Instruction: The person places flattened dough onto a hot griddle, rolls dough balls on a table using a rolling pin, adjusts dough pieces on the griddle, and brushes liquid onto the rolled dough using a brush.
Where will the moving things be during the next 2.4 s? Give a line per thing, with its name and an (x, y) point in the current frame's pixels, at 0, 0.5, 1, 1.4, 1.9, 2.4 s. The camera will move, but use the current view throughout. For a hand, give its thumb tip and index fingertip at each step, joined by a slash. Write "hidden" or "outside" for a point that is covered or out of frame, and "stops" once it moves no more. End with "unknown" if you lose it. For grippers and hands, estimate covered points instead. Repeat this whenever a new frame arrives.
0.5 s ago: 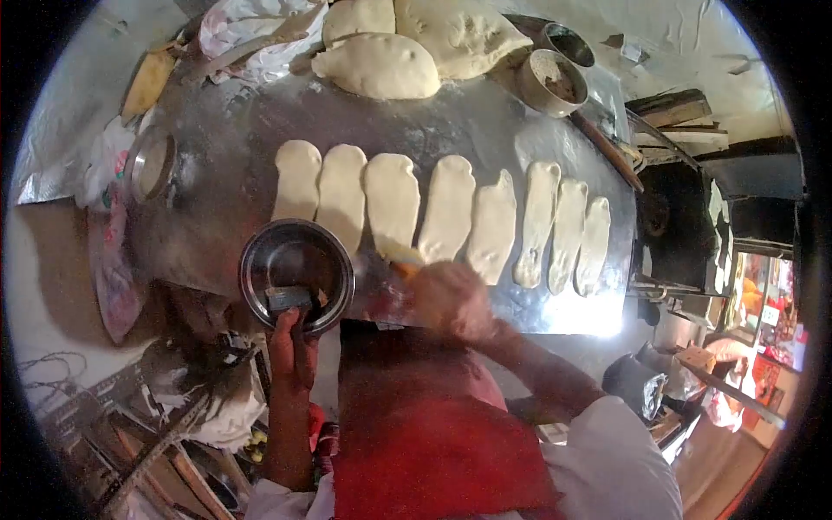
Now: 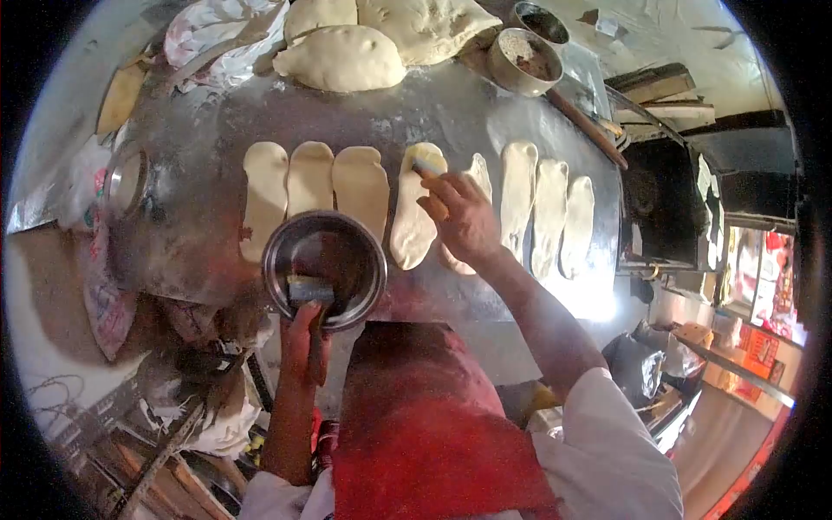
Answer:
round steel bowl: (324, 270) (350, 249) (416, 267) (497, 248) (421, 271) (455, 270)
pastry brush with light wooden handle: (433, 179) (459, 283) (537, 248) (559, 246) (530, 269) (584, 204)
brush with dark wooden handle: (313, 312) (333, 288) (407, 306) (487, 287) (420, 313) (449, 309)
left hand: (309, 306)/(310, 291) (335, 282)/(339, 276) (413, 307)/(408, 292) (494, 280)/(478, 261) (422, 305)/(416, 290) (450, 305)/(445, 294)
right hand: (425, 238)/(422, 211) (469, 293)/(465, 276) (553, 263)/(546, 269) (581, 236)/(568, 235) (537, 284)/(537, 277) (579, 220)/(580, 205)

